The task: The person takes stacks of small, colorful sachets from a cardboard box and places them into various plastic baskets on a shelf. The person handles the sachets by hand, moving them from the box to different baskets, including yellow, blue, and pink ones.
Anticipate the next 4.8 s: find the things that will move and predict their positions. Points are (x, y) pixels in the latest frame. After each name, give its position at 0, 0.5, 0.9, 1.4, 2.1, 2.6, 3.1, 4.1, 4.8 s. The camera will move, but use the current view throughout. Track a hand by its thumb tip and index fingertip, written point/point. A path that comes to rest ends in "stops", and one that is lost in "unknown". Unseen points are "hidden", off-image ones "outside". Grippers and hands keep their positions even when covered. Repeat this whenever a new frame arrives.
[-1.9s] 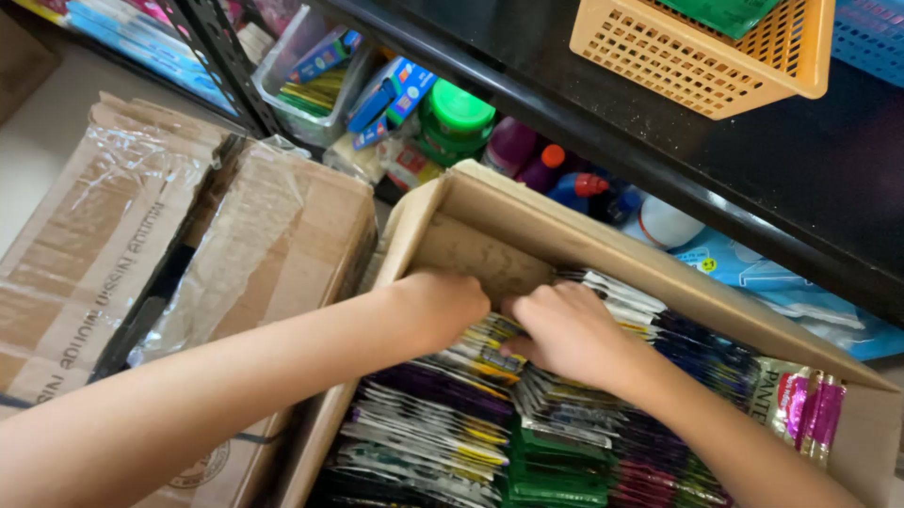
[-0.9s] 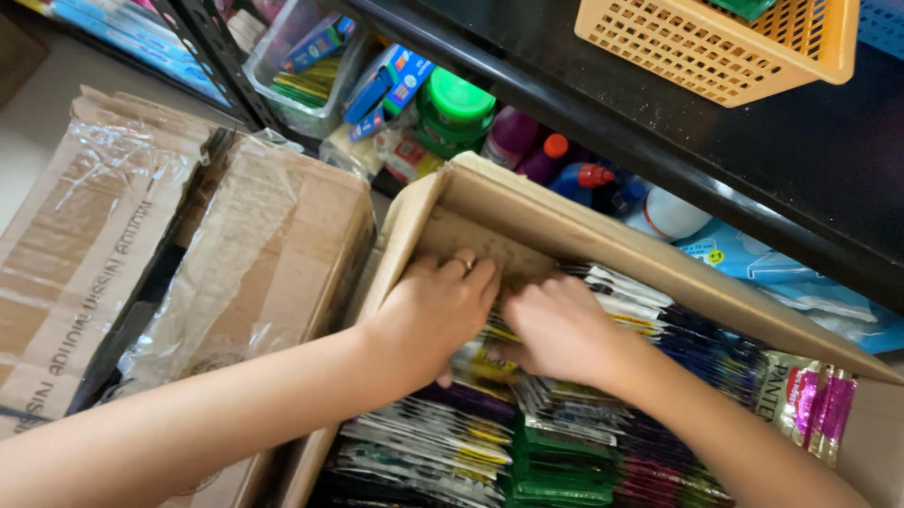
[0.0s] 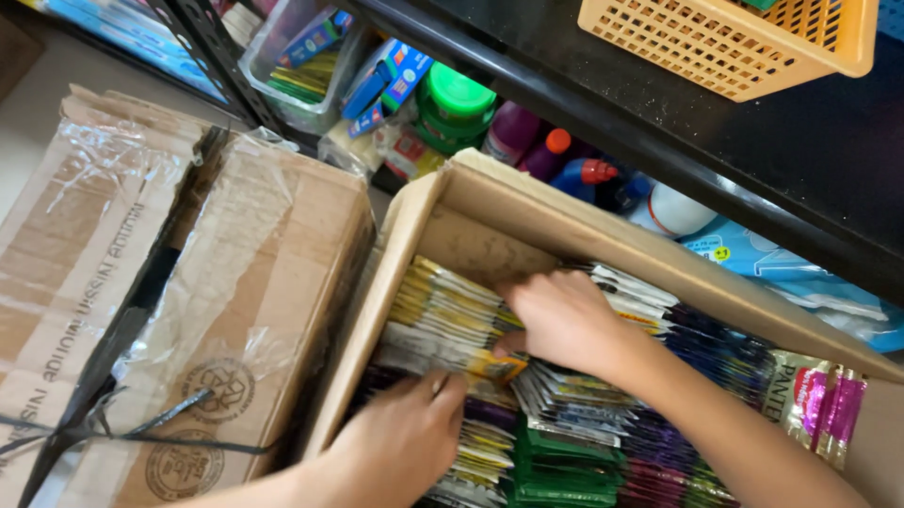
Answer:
stack of yellow and white sachets: (449, 313) (447, 317) (429, 342) (421, 337) (542, 269) outside outside outside outside
left hand: (433, 446)/(434, 408) (447, 444)/(449, 387) (447, 448)/(448, 395) (448, 437)/(456, 394) (505, 314)/(557, 163) outside outside outside outside
right hand: (499, 359)/(520, 308) (498, 362)/(517, 305) (508, 381)/(475, 318) (474, 359)/(444, 294) (584, 318)/(557, 199) outside (801, 13)/outside outside (751, 21)/outside

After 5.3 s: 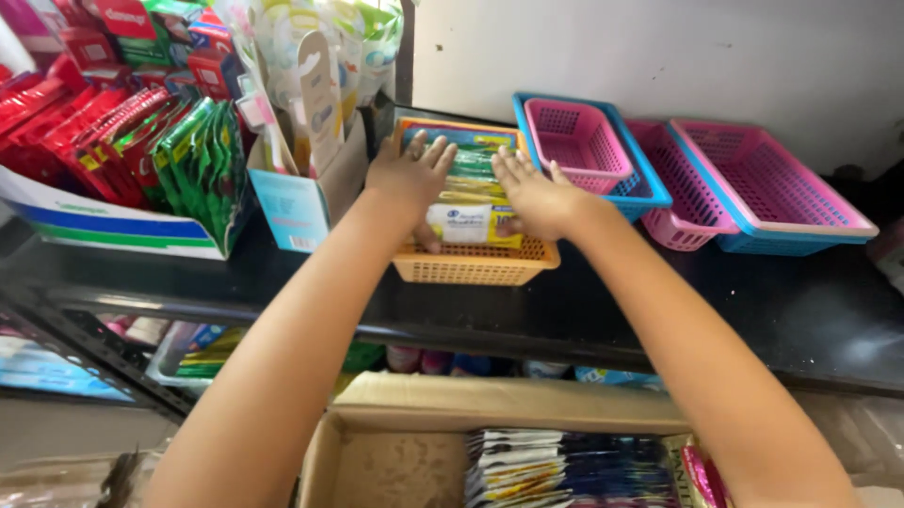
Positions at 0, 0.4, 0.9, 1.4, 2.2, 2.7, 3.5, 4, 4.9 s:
stack of yellow and white sachets: (470, 212) (469, 212) (472, 211) (458, 231) (473, 216) (476, 214) (476, 218) (485, 217) (483, 241)
left hand: (426, 259)/(451, 144) (437, 259)/(453, 141) (469, 207)/(447, 151) (457, 327)/(441, 318) (481, 245)/(481, 246) (475, 249)/(474, 207) (466, 248)/(461, 200) (460, 239)/(464, 203) (473, 503)/(434, 499)
right hand: (499, 239)/(494, 156) (500, 247)/(501, 155) (500, 214)/(504, 162) (526, 245)/(513, 201) (526, 256)/(498, 239) (506, 238)/(481, 204) (499, 241)/(487, 215) (507, 236)/(509, 206) (512, 448)/(499, 420)

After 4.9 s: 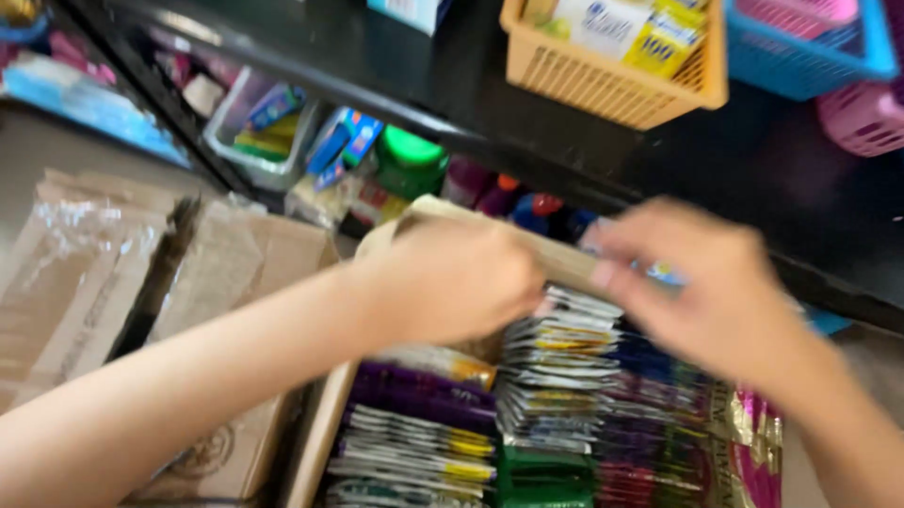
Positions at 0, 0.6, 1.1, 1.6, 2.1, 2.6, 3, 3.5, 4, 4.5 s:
stack of white and gold Dove sachets: (441, 365) (411, 372) (474, 315) (628, 177) outside (663, 3) outside (631, 8) stops
left hand: (538, 312)/(495, 298) (421, 488)/(414, 445) (423, 375)/(429, 351) (539, 153)/(574, 129) outside outside outside (549, 4)/outside (552, 43)/outside (571, 31)/outside
right hand: (603, 273)/(600, 242) (459, 379)/(446, 351) (478, 379)/(486, 363) (654, 227)/(641, 189) (720, 12)/outside (669, 49)/(694, 6) (679, 51)/(697, 12) (670, 58)/outside (646, 62)/outside (639, 52)/outside

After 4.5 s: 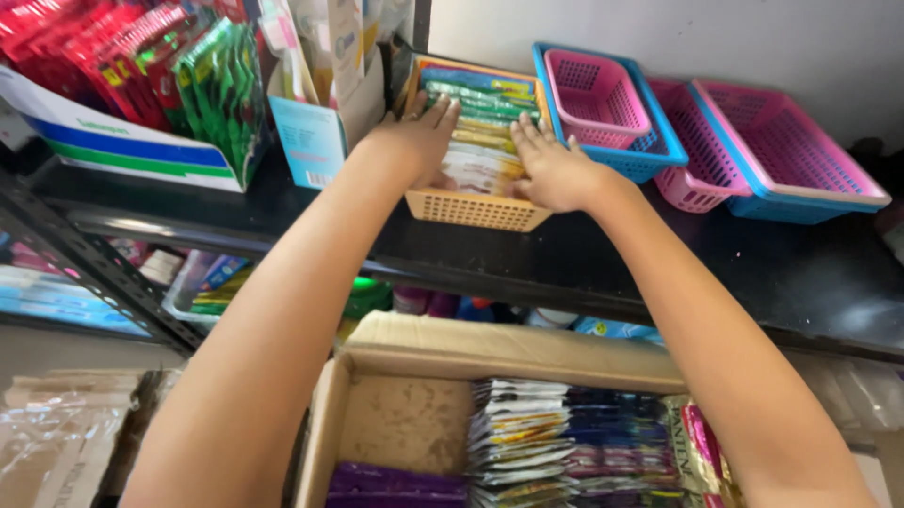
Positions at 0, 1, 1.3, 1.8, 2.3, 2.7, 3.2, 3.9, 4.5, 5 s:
stack of purple sachets: (395, 487) (395, 487) (395, 487) (395, 487) outside (399, 504) outside (413, 480) (413, 475) (509, 287)
left hand: (448, 187)/(457, 97) (486, 87)/(459, 45) (485, 88)/(457, 44) (437, 433)/(414, 428) outside/(400, 504) outside/(388, 491) outside/(390, 491) (389, 489)/(399, 471) (388, 477)/(404, 454) (436, 275)/(445, 241)
right hand: (504, 190)/(515, 121) (498, 88)/(523, 62) (503, 89)/(518, 69) (508, 319)/(497, 315) outside/(440, 485) outside/(415, 471) outside (447, 481)/(434, 454) (442, 481)/(449, 473) (527, 330)/(515, 282)

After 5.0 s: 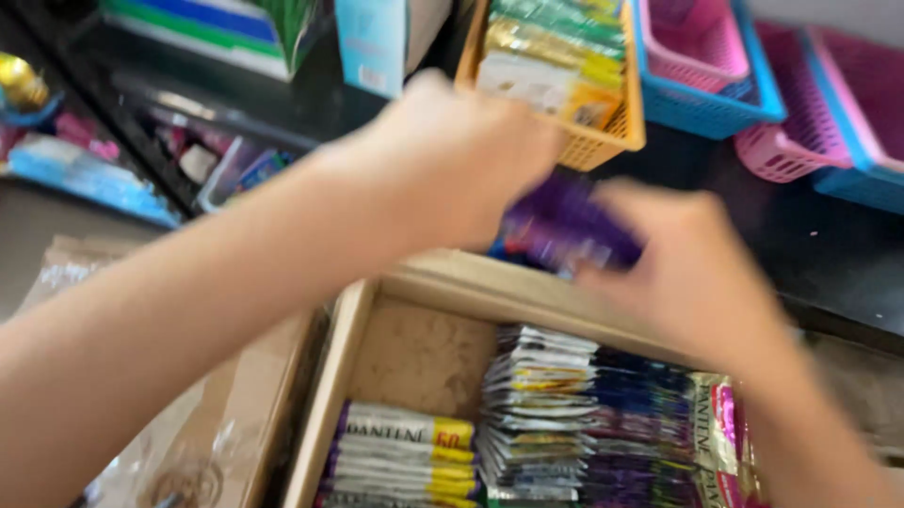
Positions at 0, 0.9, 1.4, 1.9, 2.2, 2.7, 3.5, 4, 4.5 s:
stack of purple sachets: (568, 229) (569, 109) (568, 109) (579, 99) (578, 6) stops
yellow-orange plastic basket: (554, 78) (554, 78) (554, 78) (563, 67) (566, 56) (576, 19) outside outside outside
left hand: (496, 200)/(513, 165) (527, 124)/(560, 64) (549, 92)/(559, 76) (588, 154)/(603, 75) (591, 145)/(589, 64) (559, 86)/(578, 14) (565, 29)/outside (570, 26)/outside (673, 106)/(708, 50)
right hand: (581, 274)/(578, 223) (602, 140)/(600, 105) (604, 133)/(598, 98) (620, 129)/(615, 103) (596, 137)/(616, 79) (605, 88)/(609, 33) (615, 43)/outside (609, 64)/outside (732, 111)/(747, 86)

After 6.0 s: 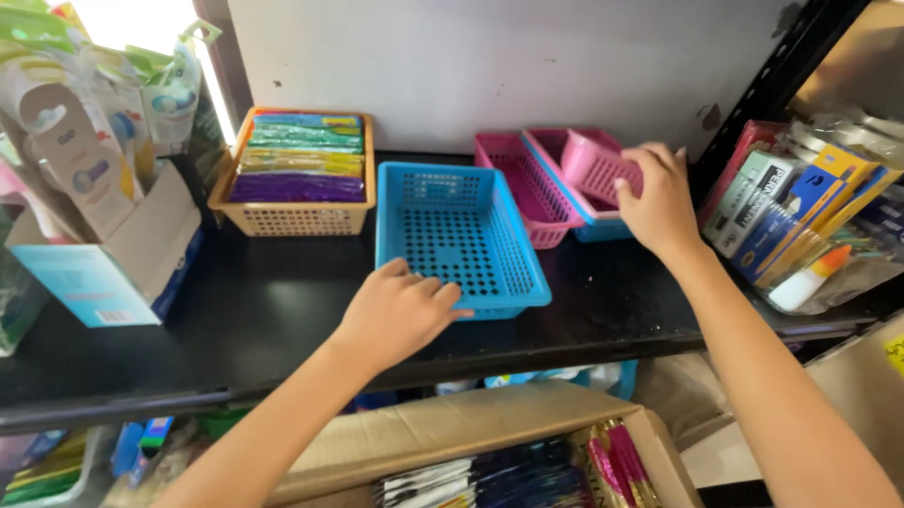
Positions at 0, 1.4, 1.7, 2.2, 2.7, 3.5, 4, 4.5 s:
blue plastic basket: (455, 237) (374, 333) (375, 345) (369, 391) stops
small pink plastic basket: (605, 167) (602, 229) (602, 229) hidden hidden hidden hidden hidden
left hand: (466, 314)/(435, 308) (346, 492)/(346, 430) (363, 497)/(344, 434) outside outside outside outside outside
right hand: (623, 175)/(627, 158) (456, 458)/(450, 416) (456, 478)/(441, 418) outside outside outside outside outside

